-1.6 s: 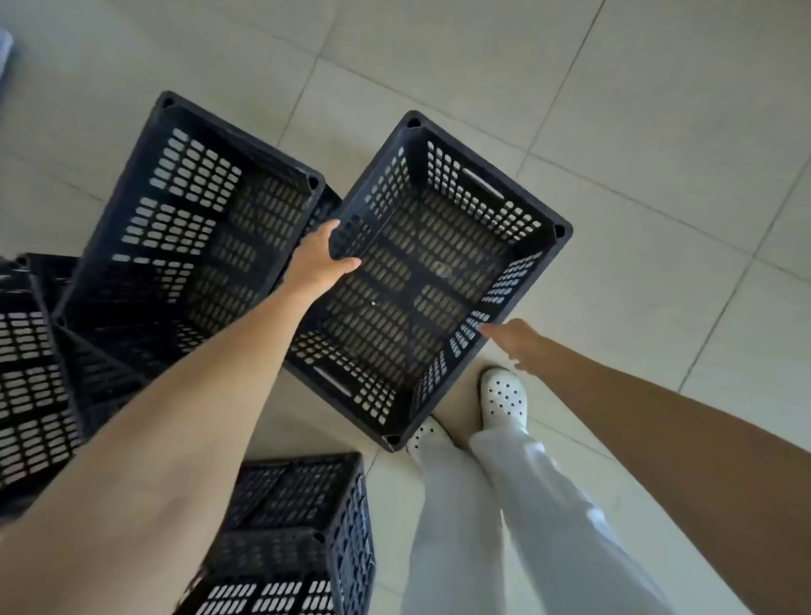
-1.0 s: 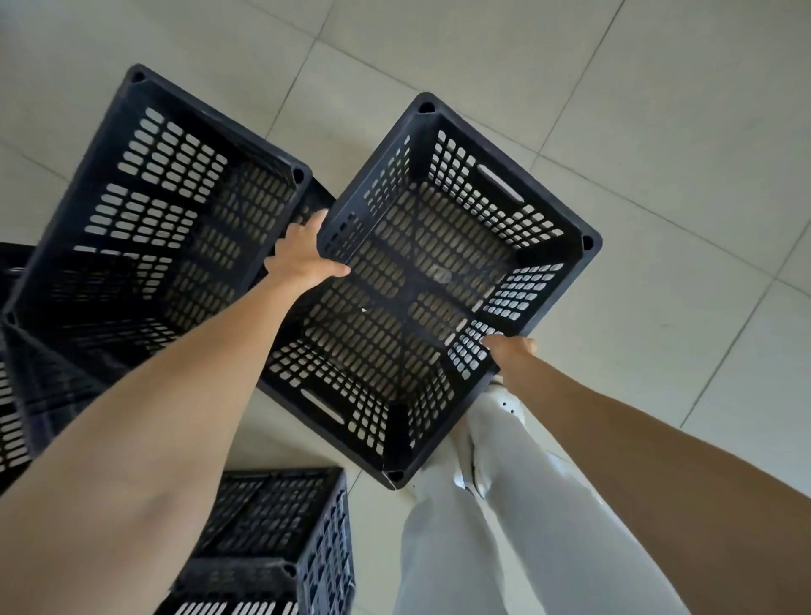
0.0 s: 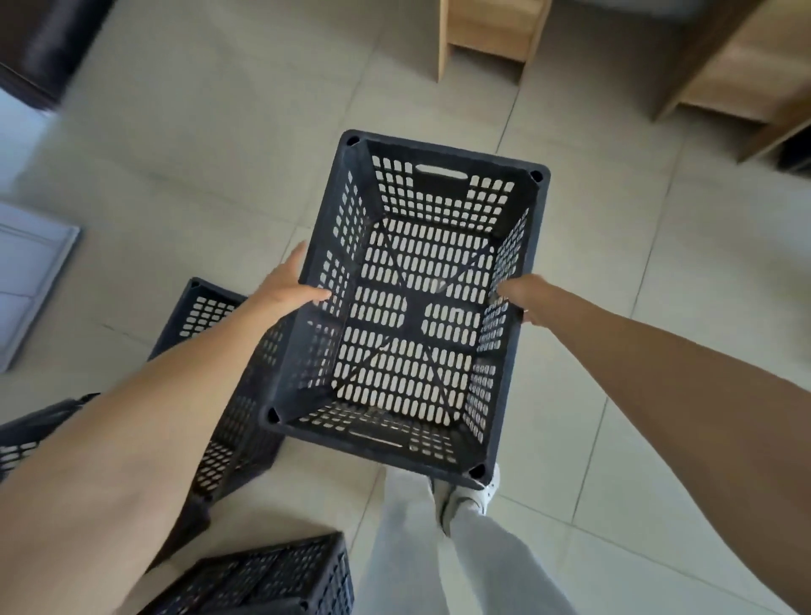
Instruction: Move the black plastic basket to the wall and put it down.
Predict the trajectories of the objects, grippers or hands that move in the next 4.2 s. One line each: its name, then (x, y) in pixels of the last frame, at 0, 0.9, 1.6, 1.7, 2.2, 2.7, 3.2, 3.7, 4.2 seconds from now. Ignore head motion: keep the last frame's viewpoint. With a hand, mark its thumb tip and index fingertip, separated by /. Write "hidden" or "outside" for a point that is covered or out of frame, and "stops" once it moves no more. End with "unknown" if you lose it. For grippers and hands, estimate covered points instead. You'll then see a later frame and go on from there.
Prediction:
black plastic basket: (412, 308) outside outside outside outside outside outside outside outside
left hand: (332, 298)/(311, 243) outside outside outside outside outside outside outside outside
right hand: (497, 294)/(518, 287) outside outside outside outside outside outside outside outside

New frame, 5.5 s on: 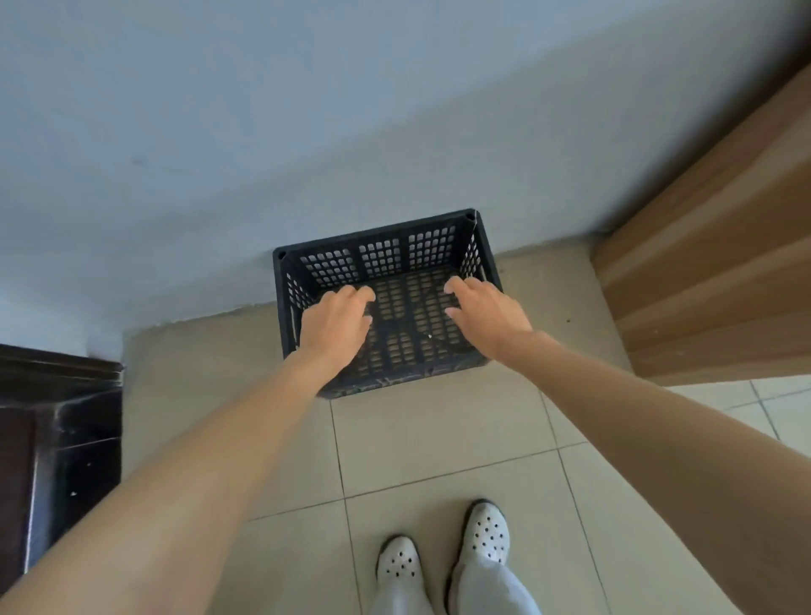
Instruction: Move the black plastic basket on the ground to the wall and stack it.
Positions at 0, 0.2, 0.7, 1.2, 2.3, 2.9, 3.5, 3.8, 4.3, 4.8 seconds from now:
left hand: (369, 313)/(371, 294) (371, 269)/(377, 244) unknown
right hand: (448, 305)/(447, 287) (479, 271)/(480, 250) unknown

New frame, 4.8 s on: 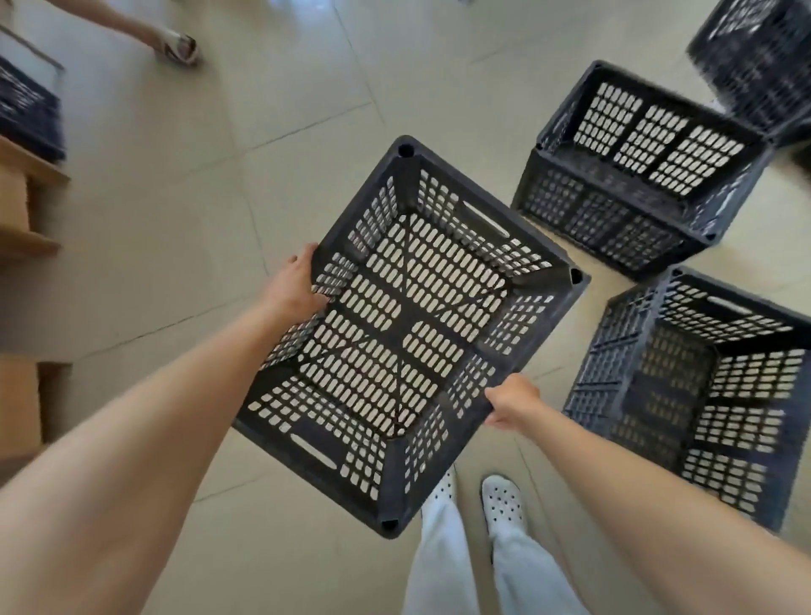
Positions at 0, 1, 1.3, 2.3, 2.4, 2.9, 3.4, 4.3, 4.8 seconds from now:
black plastic basket: (403, 336) outside outside outside outside outside outside outside outside
left hand: (326, 300)/(315, 243) outside outside outside outside outside outside outside outside
right hand: (489, 396)/(495, 392) outside outside outside outside outside outside outside outside

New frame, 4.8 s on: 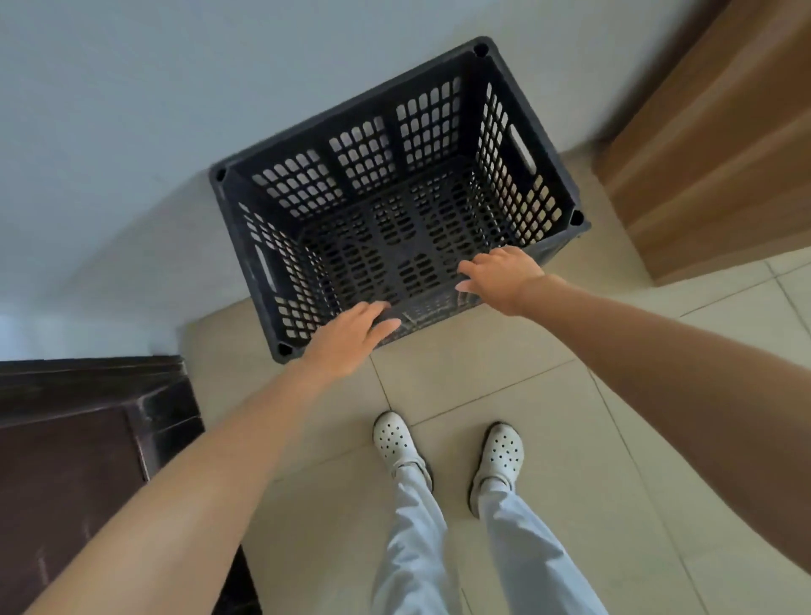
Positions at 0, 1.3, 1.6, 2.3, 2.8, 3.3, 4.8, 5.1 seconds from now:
black plastic basket: (395, 205) (400, 211) (398, 214) (397, 213) (399, 216) (391, 223) (410, 233) (411, 232)
left hand: (393, 317)/(387, 307) (389, 326)/(372, 317) (388, 328)/(373, 317) (389, 324)/(375, 314) (390, 318)/(393, 312) (539, 237)/(520, 274) (453, 107)/(486, 45) (420, 123)/(443, 65)
right hand: (463, 283)/(464, 269) (471, 287)/(484, 277) (470, 292)/(476, 280) (468, 282)/(474, 267) (470, 279)/(469, 261) (545, 196)/(551, 138) (496, 103)/(504, 40) (492, 94)/(483, 37)

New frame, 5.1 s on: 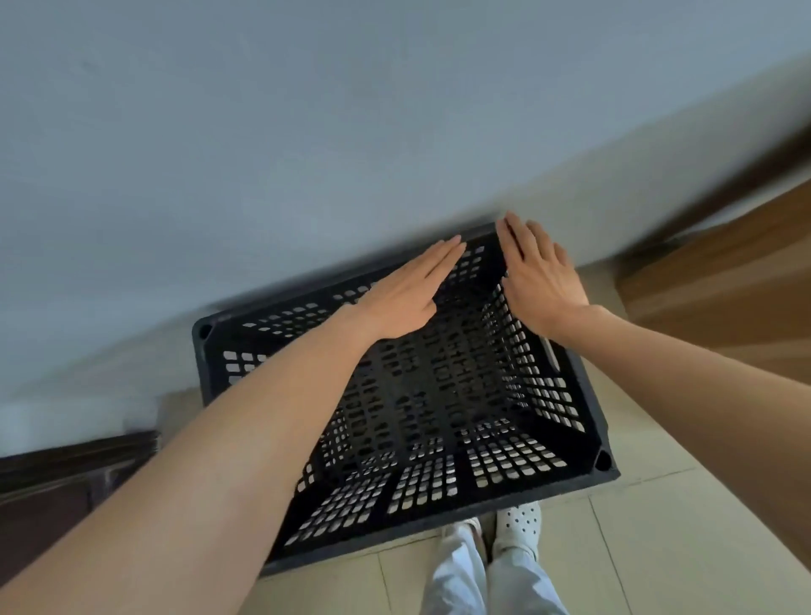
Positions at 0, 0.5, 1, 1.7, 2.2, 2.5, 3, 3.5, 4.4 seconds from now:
black plastic basket: (405, 393) (395, 407) (381, 407) (376, 412) (384, 411) (402, 408) stops
left hand: (426, 295)/(457, 242) (240, 402)/(223, 352) (241, 388)/(194, 361) (249, 480)/(195, 457) (253, 487)/(218, 472) (221, 545)/(201, 523) outside unknown
right hand: (510, 277)/(506, 218) (293, 343)/(265, 308) (205, 378)/(197, 329) (185, 453)/(170, 404) (202, 478)/(197, 442) (194, 520)/(179, 489) outside unknown

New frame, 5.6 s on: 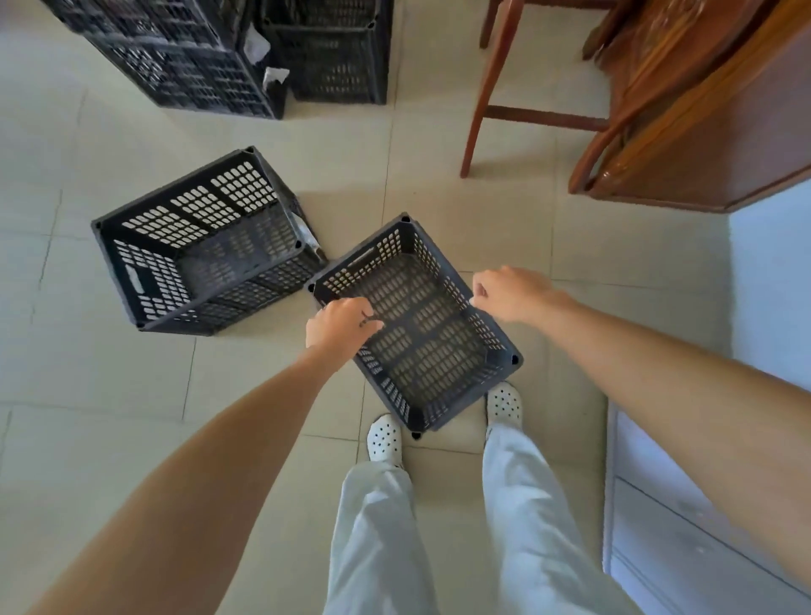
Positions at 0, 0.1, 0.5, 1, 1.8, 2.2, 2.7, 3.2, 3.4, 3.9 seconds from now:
black plastic basket with chipped rim: (416, 325) (416, 325) (416, 325) (411, 324) (386, 364) (341, 427) outside outside outside outside
left hand: (378, 318)/(369, 313) (388, 316)/(375, 315) (377, 338)/(377, 343) (372, 350)/(341, 347) (323, 390)/(296, 398) (267, 532)/(225, 537) outside outside outside unknown
right hand: (473, 294)/(483, 298) (471, 292)/(480, 295) (465, 294)/(470, 297) (461, 299)/(470, 284) (433, 305)/(446, 309) (382, 344)/(401, 351) (272, 584)/(294, 562) outside outside outside

